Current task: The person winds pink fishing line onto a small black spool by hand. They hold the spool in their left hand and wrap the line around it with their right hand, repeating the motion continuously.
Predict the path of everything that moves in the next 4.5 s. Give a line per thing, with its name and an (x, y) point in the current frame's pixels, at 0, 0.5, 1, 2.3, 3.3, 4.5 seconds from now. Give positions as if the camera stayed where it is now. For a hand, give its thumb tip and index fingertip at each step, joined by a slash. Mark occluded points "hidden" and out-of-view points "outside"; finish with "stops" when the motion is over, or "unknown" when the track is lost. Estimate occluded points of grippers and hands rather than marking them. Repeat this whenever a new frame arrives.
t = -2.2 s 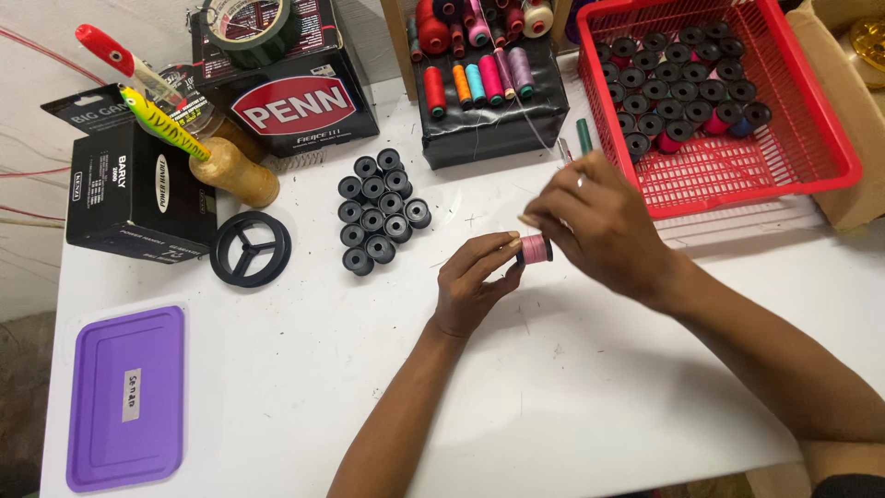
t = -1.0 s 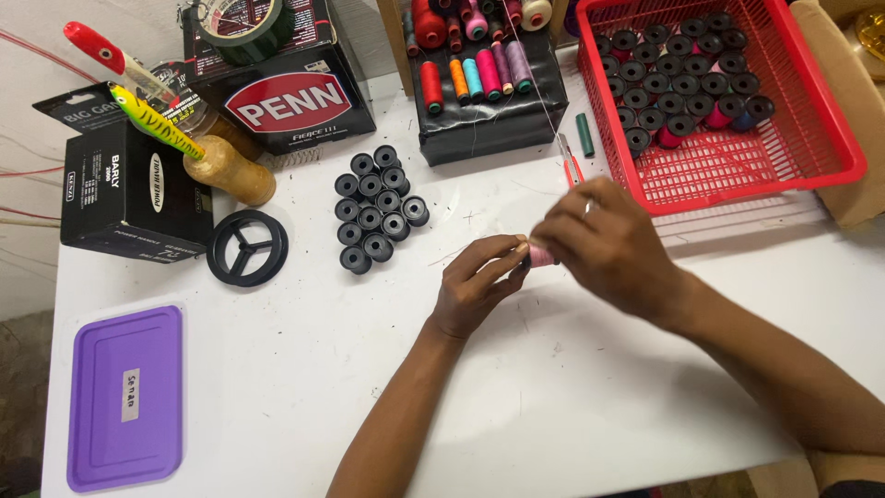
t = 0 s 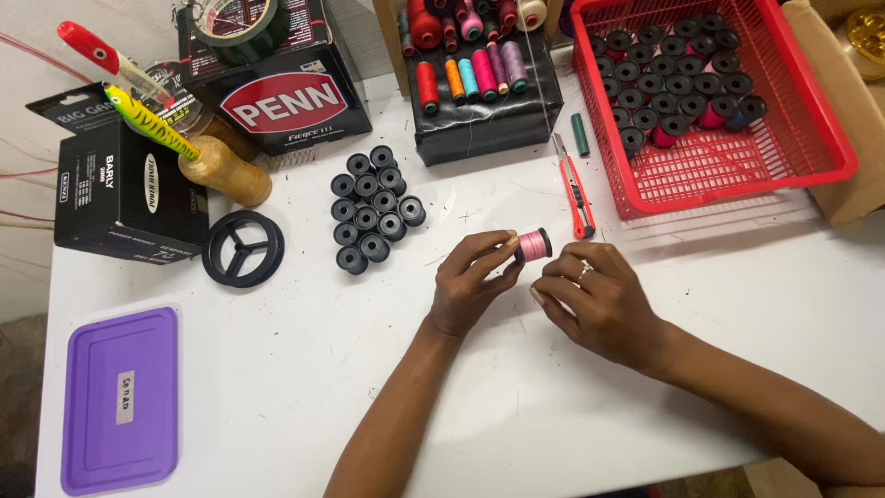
left hand: (521, 259)/(520, 238) (523, 263)/(531, 250) (509, 251)/(504, 229) (517, 254)/(516, 235) (519, 260)/(531, 259) (526, 266)/(516, 237)
right hand: (538, 291)/(536, 287) (520, 203)/(523, 205) (521, 270)/(522, 266) (523, 244)/(522, 238) (525, 223)/(528, 227) (520, 218)/(525, 217)

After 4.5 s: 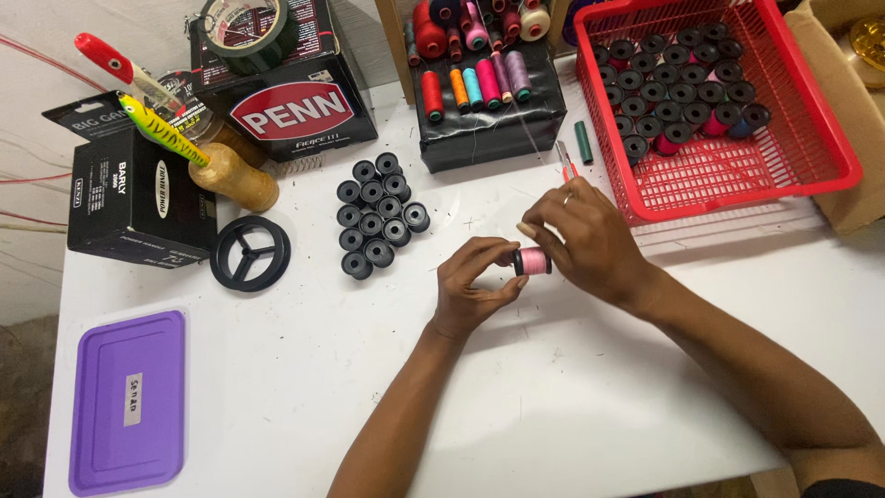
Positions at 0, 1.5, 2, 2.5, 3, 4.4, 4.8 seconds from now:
small black spool with pink line: (532, 261) (525, 259) (518, 247) (518, 248) (527, 258) (521, 255) (512, 248)
left hand: (528, 273)/(518, 244) (524, 270)/(510, 246) (514, 259)/(499, 234) (515, 260)/(504, 235) (524, 268)/(514, 242) (519, 266)/(507, 240) (508, 259)/(495, 234)
right hand: (522, 226)/(527, 225) (513, 199)/(519, 202) (517, 246)/(521, 247) (526, 288)/(527, 287) (521, 219)/(524, 223) (509, 205)/(514, 207) (511, 244)/(512, 237)

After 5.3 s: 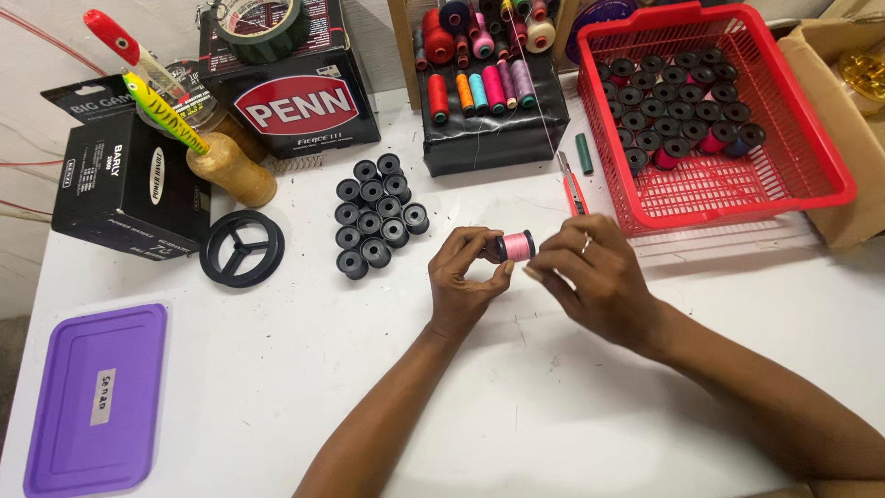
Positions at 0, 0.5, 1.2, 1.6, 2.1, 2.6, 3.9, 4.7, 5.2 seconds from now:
small black spool with pink line: (516, 246) (517, 253) (513, 245) (520, 252) (511, 247) (515, 246) (511, 244) (514, 252) (500, 238)
left hand: (512, 257)/(500, 233) (515, 263)/(504, 237) (512, 255)/(498, 233) (519, 262)/(504, 239) (509, 255)/(496, 236) (513, 255)/(498, 236) (507, 250)/(494, 236) (512, 257)/(500, 241) (496, 243)/(486, 232)
right hand: (530, 266)/(531, 266) (512, 202)/(516, 208) (527, 279)/(526, 279) (525, 223)/(528, 224) (518, 245)/(514, 237) (532, 271)/(531, 272) (522, 280)/(522, 280) (512, 221)/(512, 220) (513, 279)/(511, 277)

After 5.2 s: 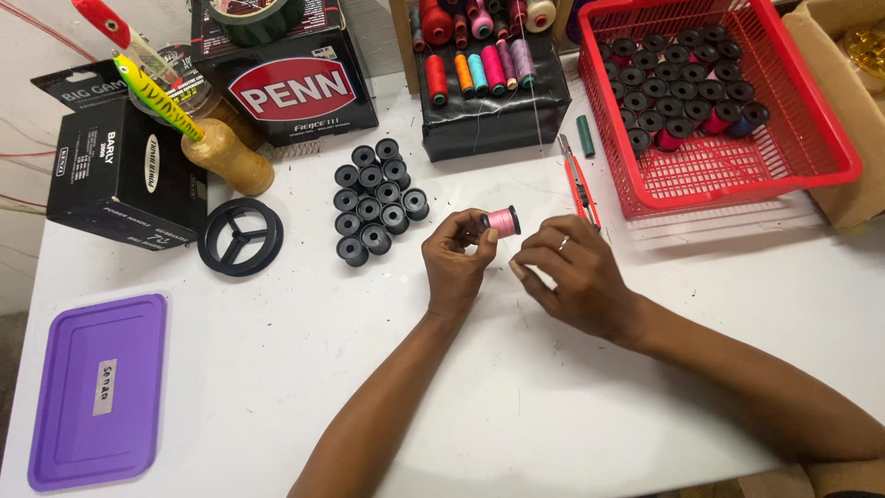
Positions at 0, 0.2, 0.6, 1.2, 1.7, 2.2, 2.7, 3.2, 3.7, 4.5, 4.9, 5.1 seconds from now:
small black spool with pink line: (501, 223) (502, 224) (512, 235) (499, 223) (516, 238) (526, 236) (508, 229) (499, 220) (514, 233) (493, 220) (511, 224) (517, 234)
left hand: (497, 228)/(486, 218) (500, 229)/(489, 218) (510, 238)/(498, 225) (491, 223)/(483, 219) (516, 240)/(502, 230) (523, 243)/(513, 217) (500, 233)/(494, 212) (493, 224)/(482, 209) (513, 236)/(499, 218) (486, 226)/(479, 209) (510, 235)/(495, 216) (515, 240)/(500, 221)
right hand: (515, 263)/(512, 261) (520, 239)/(521, 241) (508, 187)/(512, 191) (513, 262)/(511, 259) (513, 204)/(517, 210) (520, 194)/(521, 203) (519, 224)/(513, 219) (512, 259)/(515, 260) (517, 203)/(523, 207) (506, 253)/(504, 251) (526, 235)/(527, 235) (522, 220)/(526, 222)

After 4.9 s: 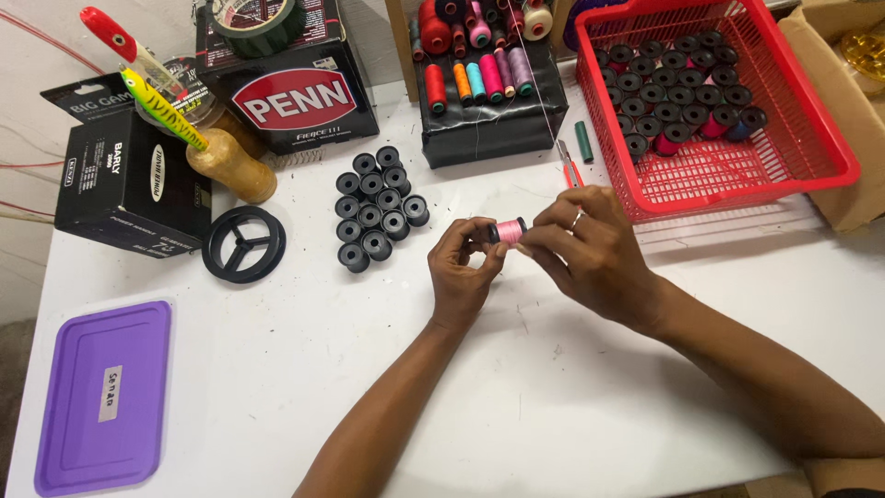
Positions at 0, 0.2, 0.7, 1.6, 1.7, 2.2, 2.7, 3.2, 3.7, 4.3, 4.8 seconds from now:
small black spool with pink line: (509, 231) (515, 241) (520, 245) (504, 230) (507, 234) (527, 249) (511, 232) (509, 232) (529, 251) (506, 228) (520, 242)
left hand: (508, 242)/(493, 223) (513, 247)/(499, 228) (517, 250)/(505, 230) (502, 241)/(486, 219) (505, 244)/(491, 222) (524, 259)/(514, 233) (509, 243)/(497, 218) (504, 241)/(494, 216) (524, 260)/(516, 232) (501, 239)/(490, 216) (518, 252)/(506, 227)
right hand: (523, 242)/(525, 242) (519, 228)/(523, 229) (517, 212)/(520, 215) (525, 257)/(526, 260) (532, 245)/(532, 247) (525, 215)/(530, 217) (523, 245)/(519, 248) (530, 270)/(532, 270) (532, 204)/(533, 208) (515, 265)/(515, 265) (537, 237)/(539, 239)

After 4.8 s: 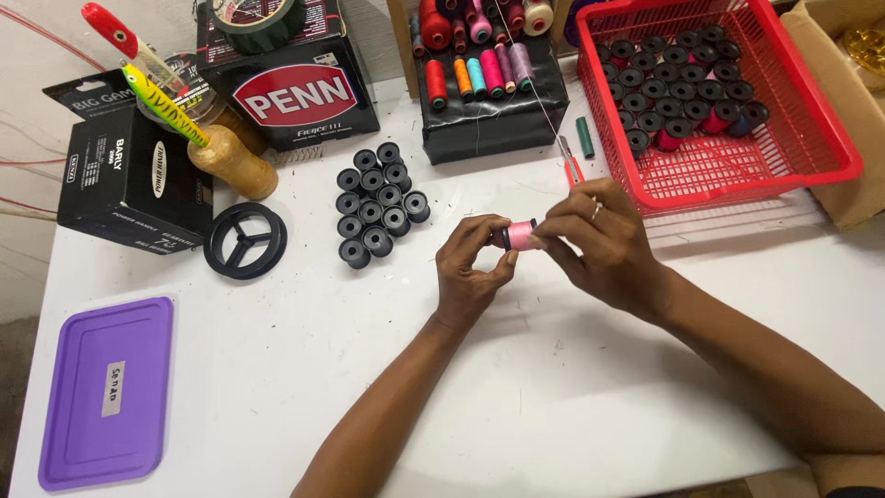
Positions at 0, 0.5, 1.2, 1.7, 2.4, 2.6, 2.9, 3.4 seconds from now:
small black spool with pink line: (520, 237) (522, 240) (517, 229) (539, 243) (534, 246) (534, 246) (528, 241) (510, 225)
left hand: (518, 247)/(506, 221) (521, 250)/(507, 224) (516, 242)/(503, 222) (527, 250)/(534, 243) (531, 259)/(520, 225) (530, 261)/(521, 229) (523, 254)/(514, 224) (506, 240)/(496, 213)
right hand: (536, 231)/(538, 233) (526, 228)/(522, 221) (535, 247)/(538, 248) (543, 223)/(545, 224) (538, 219)/(543, 217) (534, 200)/(539, 204) (531, 216)/(527, 219) (522, 262)/(527, 260)

